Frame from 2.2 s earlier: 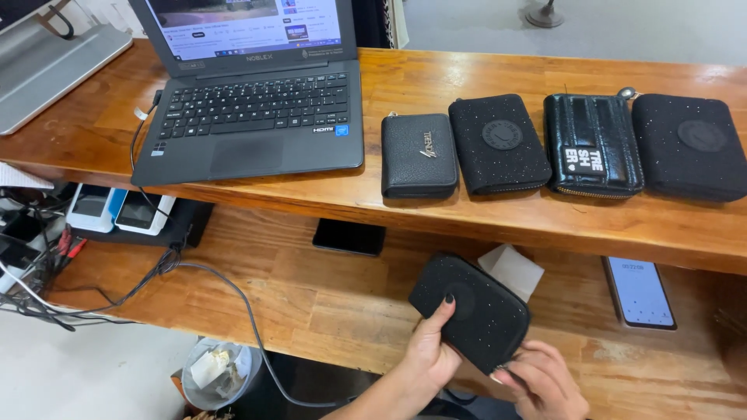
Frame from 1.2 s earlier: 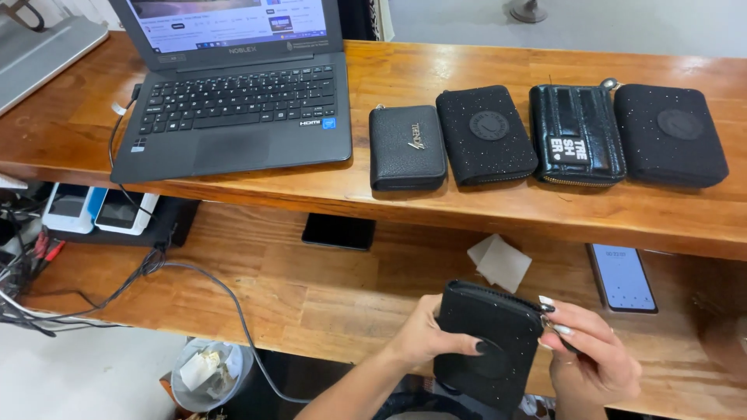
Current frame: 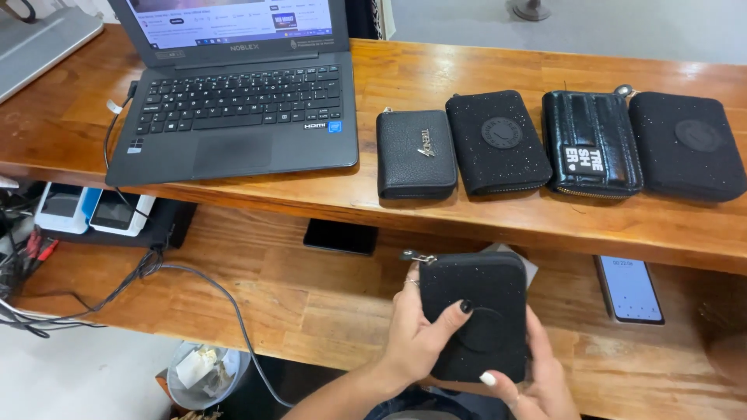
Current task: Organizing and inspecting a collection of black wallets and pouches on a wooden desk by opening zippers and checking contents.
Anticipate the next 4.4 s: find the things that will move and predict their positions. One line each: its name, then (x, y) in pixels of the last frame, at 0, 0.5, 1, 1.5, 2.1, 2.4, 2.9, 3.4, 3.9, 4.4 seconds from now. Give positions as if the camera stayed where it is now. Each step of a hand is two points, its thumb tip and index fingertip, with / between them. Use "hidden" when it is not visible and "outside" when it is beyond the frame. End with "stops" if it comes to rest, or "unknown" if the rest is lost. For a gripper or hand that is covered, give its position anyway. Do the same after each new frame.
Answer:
black speckled wallet: (474, 315) (573, 238) (704, 135) stops
black leather wallet with metal logo: (417, 153) (417, 153) (433, 168) (485, 312) (418, 130) (443, 154) (437, 154) stops
black speckled wallet: (498, 141) (498, 141) (498, 141) (498, 141) (503, 204) (614, 303) (499, 292) (462, 348) (447, 327) (440, 292)
left hand: (466, 300)/(452, 270) (452, 204)/(420, 128) (449, 228)/(419, 103) (455, 347)/(514, 298) (454, 186)/(409, 86) (460, 214)/(460, 117) (498, 308)/(497, 266) (454, 357)/(460, 329) (436, 315)/(449, 293) (419, 282)/(436, 283)

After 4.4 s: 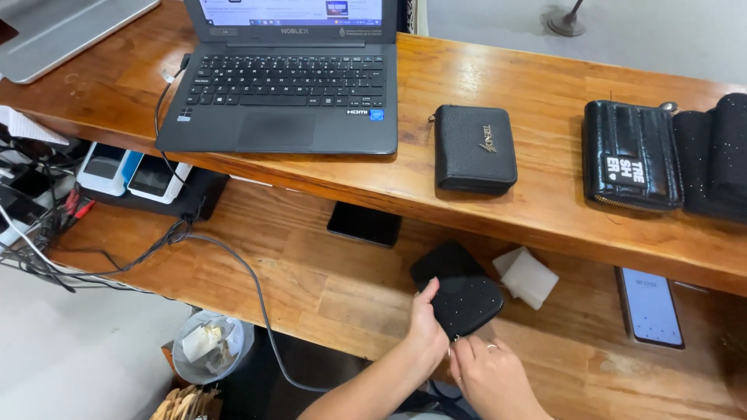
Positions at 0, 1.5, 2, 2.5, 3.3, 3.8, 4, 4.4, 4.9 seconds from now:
black speckled wallet: (458, 289) (475, 314) (481, 319) (482, 307) (487, 315) (462, 277) (465, 282) (519, 348) (524, 362)
white foam square: (530, 279) (559, 283) (519, 325) (496, 306) hidden hidden hidden hidden hidden
left hand: (436, 277)/(453, 280) (469, 304)/(438, 255) (481, 315)/(454, 255) (476, 306)/(443, 255) (475, 323)/(475, 294) (446, 273)/(454, 260) (445, 272)/(463, 265) (506, 365)/(506, 321) (511, 386)/(509, 341)
right hand: (454, 353)/(464, 359) (540, 302)/(571, 306) (515, 339)/(523, 296) (495, 335)/(495, 300) (496, 338)/(521, 309) (497, 347)/(504, 325) (504, 353)/(512, 340) (577, 364)/(589, 349) (552, 364)/(540, 304)

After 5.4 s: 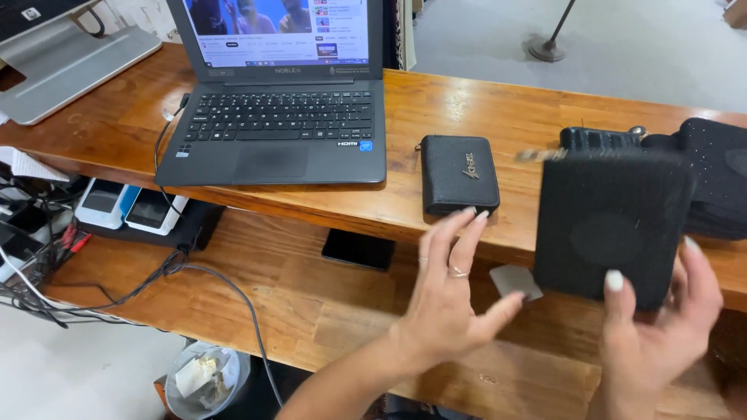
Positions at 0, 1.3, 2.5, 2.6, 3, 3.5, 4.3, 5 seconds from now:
black speckled wallet: (610, 229) (513, 177) stops
glossy black wallet with white lettering: (600, 141) (544, 319) (446, 325) (443, 310) (459, 327) (450, 336) (469, 331) (468, 333)
white foam square: (515, 282) (515, 282) (515, 282) (515, 282) (515, 282) (515, 282) (515, 282) (511, 328)
left hand: (521, 294)/(481, 218) (546, 327)/(530, 279) (439, 304)/(441, 297) (430, 294)/(438, 297) (439, 304)/(466, 307) (456, 323)/(445, 284) (471, 342)/(429, 273) (471, 329)/(431, 272)
right hand: (620, 275)/(693, 249) (533, 392)/(530, 356) (504, 380)/(490, 370) (489, 389)/(471, 369) (506, 404)/(499, 387) (458, 399)/(457, 353) (526, 298)/(572, 282) (509, 345)/(554, 308)

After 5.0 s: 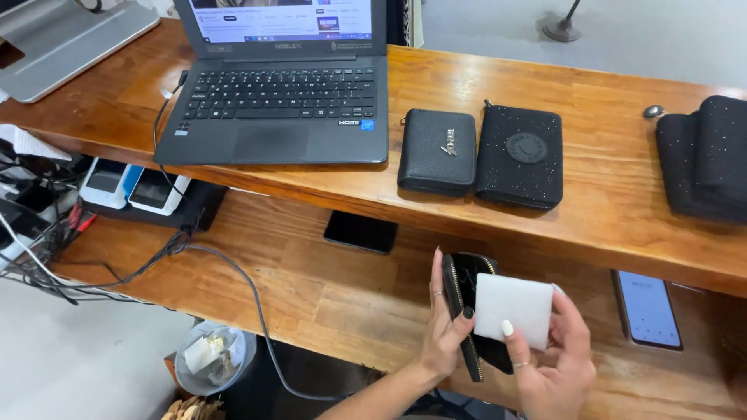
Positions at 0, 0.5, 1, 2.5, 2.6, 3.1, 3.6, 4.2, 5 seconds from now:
black leather wallet with metal logo: (438, 152) (438, 152) (438, 152) (438, 152) (438, 152) (438, 152) (438, 152) (444, 175) (501, 333)
glossy black wallet with white lettering: (469, 313) (479, 304) (485, 312) (512, 361) (518, 366) (513, 363) (628, 282) (607, 171) (616, 174)
white foam square: (514, 310) (473, 308) hidden hidden hidden hidden hidden hidden hidden
left hand: (473, 311)/(434, 253) (471, 318)/(429, 252) (443, 292)/(452, 248) (498, 364)/(503, 345) (514, 383)/(518, 355) (495, 382)/(498, 354) (527, 326)/(493, 215) (447, 227)/(466, 170) (491, 391)/(489, 285)
right hand: (511, 327)/(558, 291) (484, 346)/(490, 305) (473, 347)/(485, 316) (557, 357)/(566, 343) (565, 336)/(570, 326) (512, 345)/(506, 336) (636, 332)/(719, 293) (626, 187)/(647, 169) (529, 310)/(511, 280)

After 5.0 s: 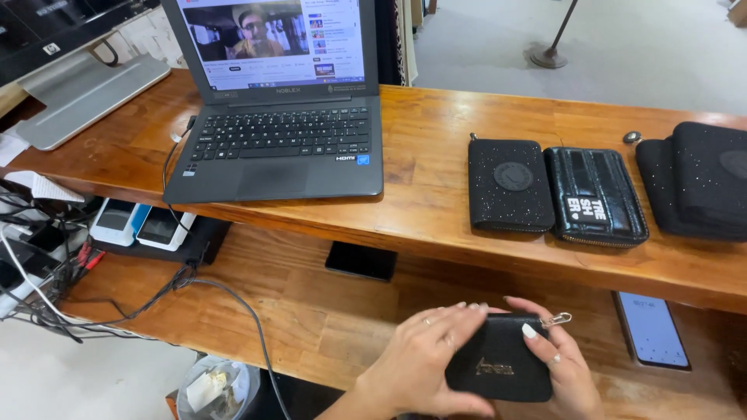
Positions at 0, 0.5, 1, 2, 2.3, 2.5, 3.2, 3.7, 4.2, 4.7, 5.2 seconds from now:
black leather wallet with metal logo: (500, 357) (480, 386) (475, 331) (481, 352) (498, 346) (491, 343) (495, 344) (498, 339) (495, 326) (467, 331) (464, 328)
small white paper tag: hidden hidden hidden hidden (523, 352) (523, 352) (517, 338) (531, 332) (550, 337) (567, 342) (550, 349)
left hand: (492, 417)/(484, 309) (486, 352)/(468, 360) (449, 313)/(482, 333) (474, 351)/(466, 288) (486, 376)/(455, 283) (495, 374)/(448, 281) (502, 375)/(453, 282) (507, 373)/(460, 277) (520, 364)/(460, 275) (488, 351)/(426, 271) (455, 310)/(442, 279)
right hand: (527, 332)/(508, 302) (518, 332)/(493, 327) (475, 386)/(463, 354) (505, 390)/(500, 348) (541, 366)/(537, 328) (523, 361)/(533, 326) (525, 349)/(529, 323) (530, 350)/(535, 315) (528, 338)/(530, 326) (589, 356)/(585, 358) (564, 356)/(599, 331)

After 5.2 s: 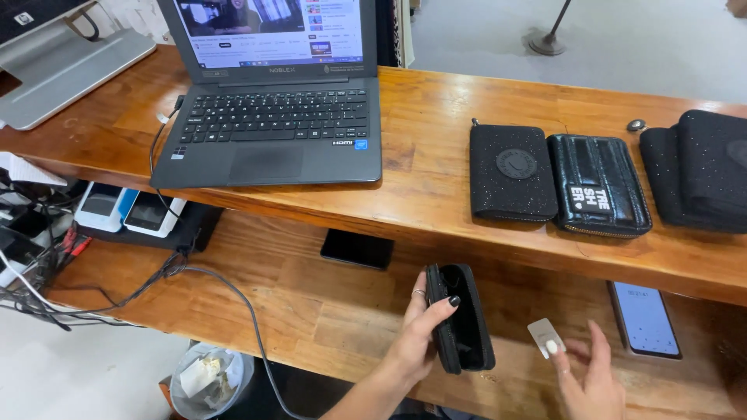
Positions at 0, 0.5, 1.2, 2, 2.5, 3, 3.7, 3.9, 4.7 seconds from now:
black leather wallet with metal logo: (460, 317) (473, 318) (481, 328) (502, 336) (493, 333) (508, 342) (498, 330) (516, 333) (492, 312)
left hand: (451, 300)/(437, 268) (442, 313)/(446, 270) (461, 349)/(444, 268) (482, 364)/(462, 270) (467, 324)/(462, 265) (481, 344)/(477, 270) (499, 324)/(456, 269) (507, 341)/(490, 300) (486, 321)/(503, 315)
right hand: (557, 343)/(593, 318) (494, 396)/(516, 312) (503, 360)/(502, 311) (504, 333)/(503, 335) (496, 391)/(503, 388) (509, 393)/(517, 403) (498, 364)/(565, 319) (556, 334)/(584, 291) (497, 378)/(546, 357)

